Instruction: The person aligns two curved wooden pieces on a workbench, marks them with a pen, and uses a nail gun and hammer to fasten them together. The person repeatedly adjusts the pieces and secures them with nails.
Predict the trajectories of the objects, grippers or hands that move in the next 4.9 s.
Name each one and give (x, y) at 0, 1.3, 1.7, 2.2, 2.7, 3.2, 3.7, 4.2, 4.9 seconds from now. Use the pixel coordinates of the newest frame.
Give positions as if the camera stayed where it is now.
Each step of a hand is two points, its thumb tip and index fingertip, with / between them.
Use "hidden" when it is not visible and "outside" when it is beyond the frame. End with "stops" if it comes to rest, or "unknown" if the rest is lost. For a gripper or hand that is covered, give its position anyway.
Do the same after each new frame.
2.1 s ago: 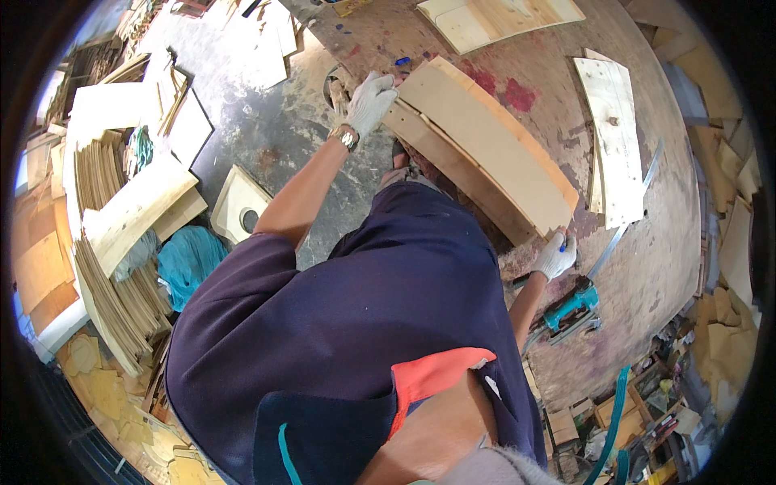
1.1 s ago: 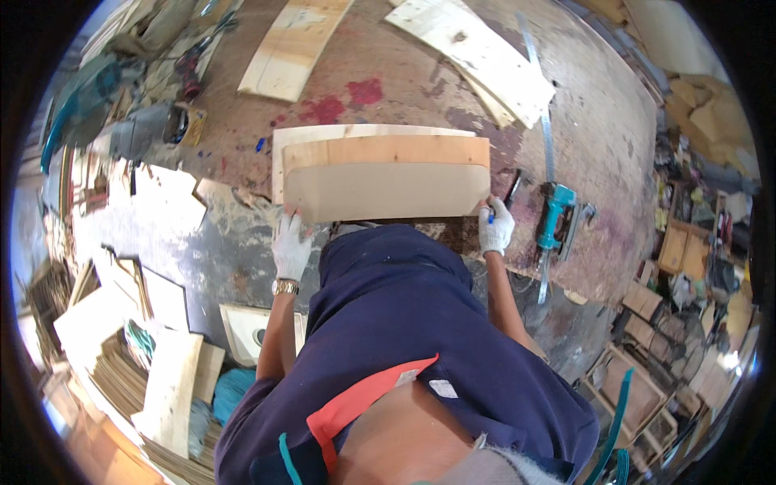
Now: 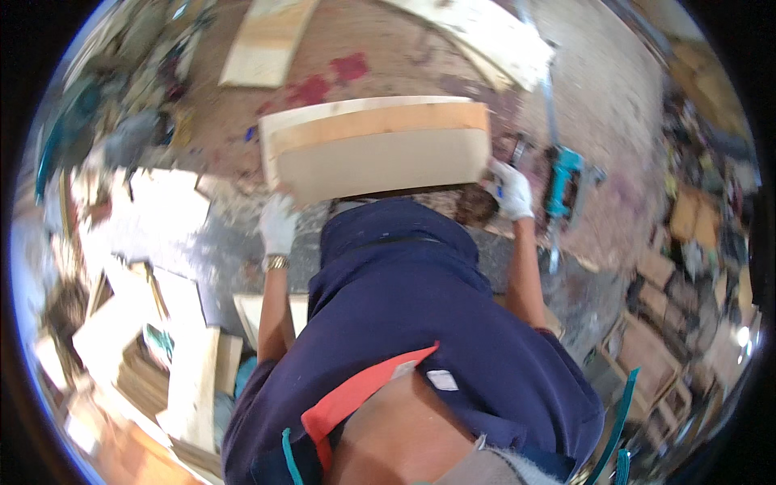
blue pen: (500, 189) (508, 170) (507, 180) (497, 184) (495, 184) (441, 118) (291, 132) (290, 133) (302, 124)
left hand: (296, 211)/(292, 198) (310, 198)/(306, 184) (322, 199)/(302, 186) (344, 181)/(304, 157) (355, 186)/(319, 145) (359, 187)/(325, 150) (366, 186)/(331, 147) stops
right hand: (485, 182)/(491, 163) (500, 166)/(496, 154) (494, 173)/(497, 161) (481, 181)/(489, 168) (479, 182)/(488, 171) (418, 113)/(414, 101) (282, 138)/(295, 140) (280, 139)/(294, 138) (292, 129)/(305, 128)

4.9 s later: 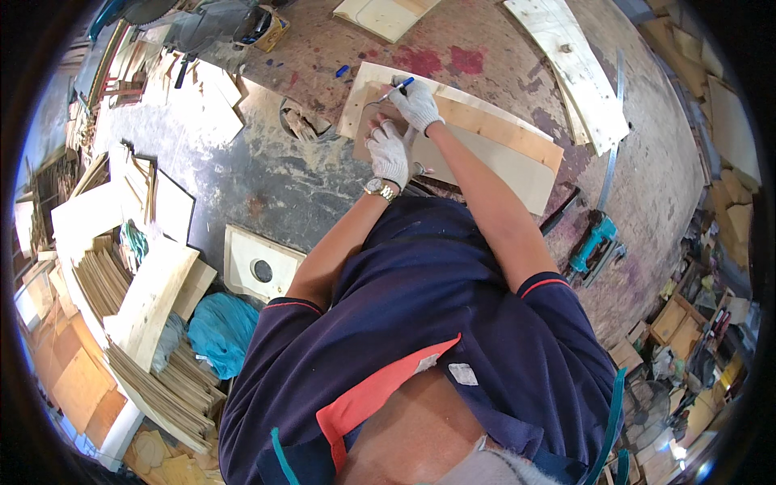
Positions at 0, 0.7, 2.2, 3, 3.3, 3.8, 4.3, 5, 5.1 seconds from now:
tan template with rounded corners: (473, 160) (473, 160) (473, 160) (473, 160) (473, 160) (473, 160) (493, 163) (634, 210) (628, 201)
blue pen: (395, 89) (514, 143) (560, 182) (556, 192) (554, 190) (550, 206) (555, 203) (614, 289) (612, 276)
left hand: (424, 171)/(411, 121) (426, 172)/(407, 120) (494, 198)/(508, 176) (496, 202)/(509, 177) (495, 201)/(508, 176) (476, 199)/(504, 175) (474, 189)/(493, 160) (392, 135)/(372, 103) (387, 135)/(365, 103)
right hand: (385, 88)/(395, 93) (505, 135)/(506, 145) (556, 170)/(552, 175) (553, 181)/(552, 185) (550, 183)/(552, 183) (548, 197)/(554, 191) (549, 194)/(554, 189) (613, 278)/(617, 282) (614, 269)/(616, 277)

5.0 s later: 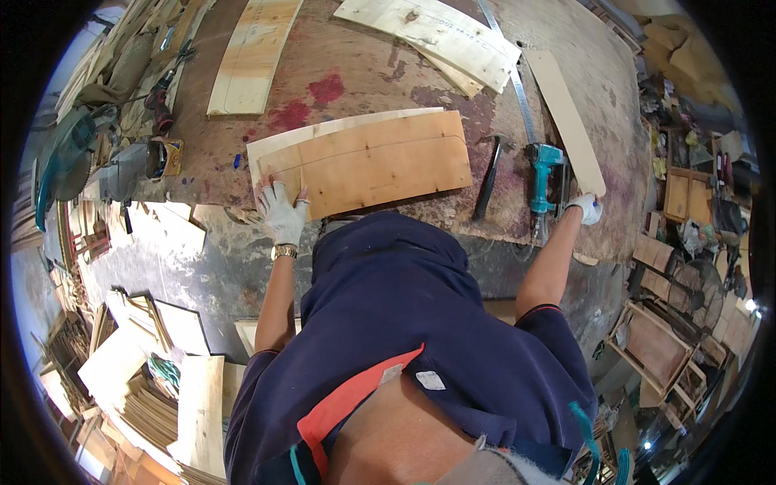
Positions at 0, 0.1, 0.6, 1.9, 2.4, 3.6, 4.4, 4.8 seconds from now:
tan template with rounded corners: (566, 119) (554, 115) (548, 112) stops
blue pen: (593, 202) (584, 192) (422, 157) stops
left hand: (304, 190)/(272, 173) (299, 192)/(267, 177) (317, 171)/(281, 153) (338, 147)/(314, 128) stops
right hand: (587, 193)/(593, 194) (582, 185)/(588, 190) (404, 150)/(401, 149) (405, 153)/(409, 153) stops

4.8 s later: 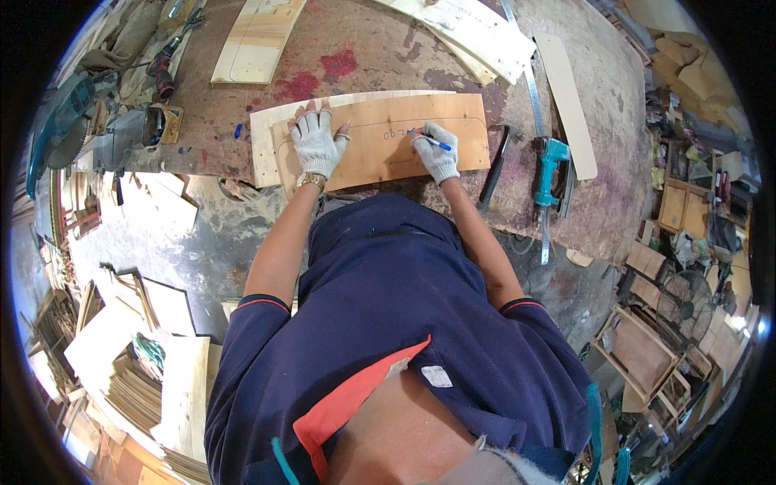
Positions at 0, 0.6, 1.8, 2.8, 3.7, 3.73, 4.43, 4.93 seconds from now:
orange-brown plywood panel: (382, 139) (382, 139) (382, 139) (377, 139) (403, 103) (409, 90) outside (354, 136)
blue pen: (433, 142) (446, 142) (456, 143) (494, 153) (549, 161) (562, 164) (660, 187) (465, 149)
left hand: (346, 125)/(324, 103) (347, 126)/(325, 104) (346, 125)/(323, 105) (315, 143)/(285, 128) (268, 143)/(246, 140) (261, 128)/(234, 127) (125, 64)/(87, 89) (266, 183)/(235, 189)
right hand: (414, 138)/(416, 137) (426, 134)/(426, 134) (438, 134)/(440, 136) (490, 138)/(489, 134) (543, 133)/(535, 144) (560, 132)/(549, 142) (686, 147)/(679, 130) (456, 140)/(470, 134)

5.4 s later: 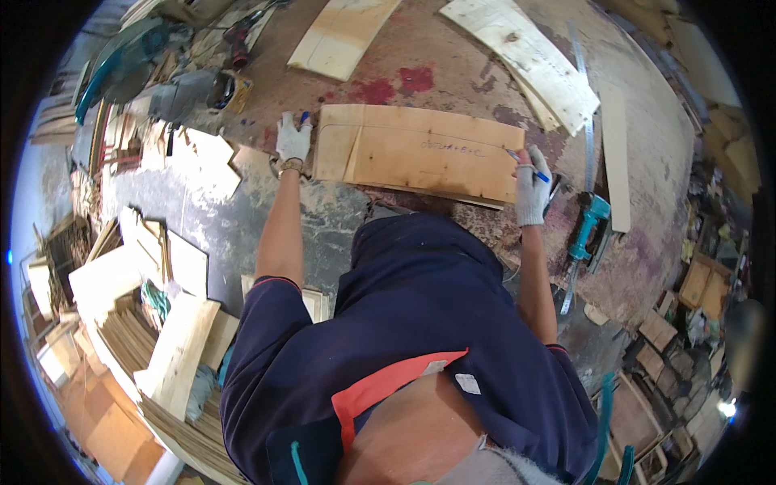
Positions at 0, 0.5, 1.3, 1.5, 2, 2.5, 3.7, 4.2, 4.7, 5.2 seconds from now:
blue pen: (529, 167) (540, 155) (500, 137) (503, 137) hidden hidden hidden hidden hidden hidden
small blue pen cap: (304, 118) (411, 110) (469, 144) (471, 145) hidden hidden hidden hidden hidden hidden
left hand: (305, 121)/(290, 116) (404, 117)/(407, 108) (449, 159)/(454, 147) (455, 165)/(461, 146) (466, 170)/(459, 134) (467, 177)/(461, 146) (322, 187)/(310, 167) (333, 218)/(317, 191) (320, 210)/(323, 204) (317, 213)/(323, 201)
right hand: (523, 153)/(517, 154) (540, 145)/(531, 146) (487, 128)/(476, 141) (491, 128)/(484, 144) (697, 131)/(690, 115) (692, 136)/(687, 118) (506, 191)/(506, 195) (520, 189)/(522, 182) (515, 206)/(519, 198) (520, 201)/(518, 196)

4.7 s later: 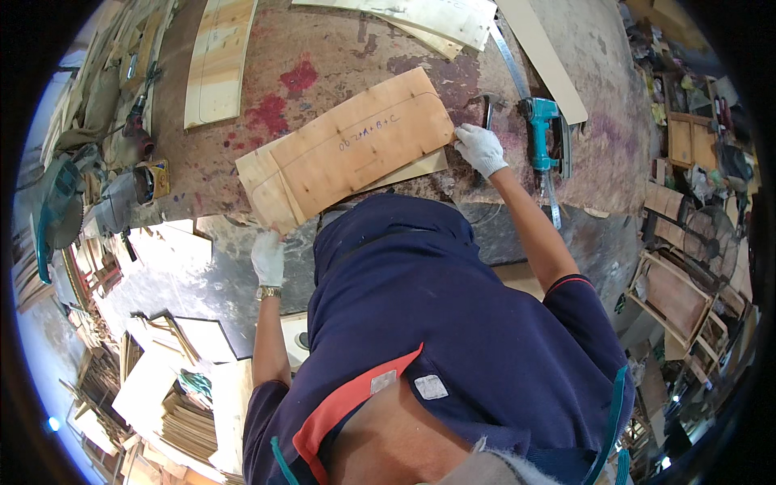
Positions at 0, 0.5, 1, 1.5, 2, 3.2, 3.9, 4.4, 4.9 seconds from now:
teal pneumatic nail gun: (544, 133) (544, 133) (544, 133) (544, 133) (544, 133) (542, 114) (444, 139) (433, 141) (360, 156)
left hand: (279, 240)/(278, 234) (277, 244)/(276, 231) (278, 241)/(277, 231) (279, 242)/(278, 234) (276, 239)/(265, 228) (285, 221)/(288, 219) (276, 227)/(276, 225) stops
right hand: (458, 146)/(458, 136) (460, 139)/(457, 135) (460, 142)/(458, 139) (459, 141)/(459, 136) (455, 133)/(457, 128) (533, 121)/(552, 110) (437, 142)/(440, 137) (425, 146)/(431, 135) (361, 173)/(358, 151)

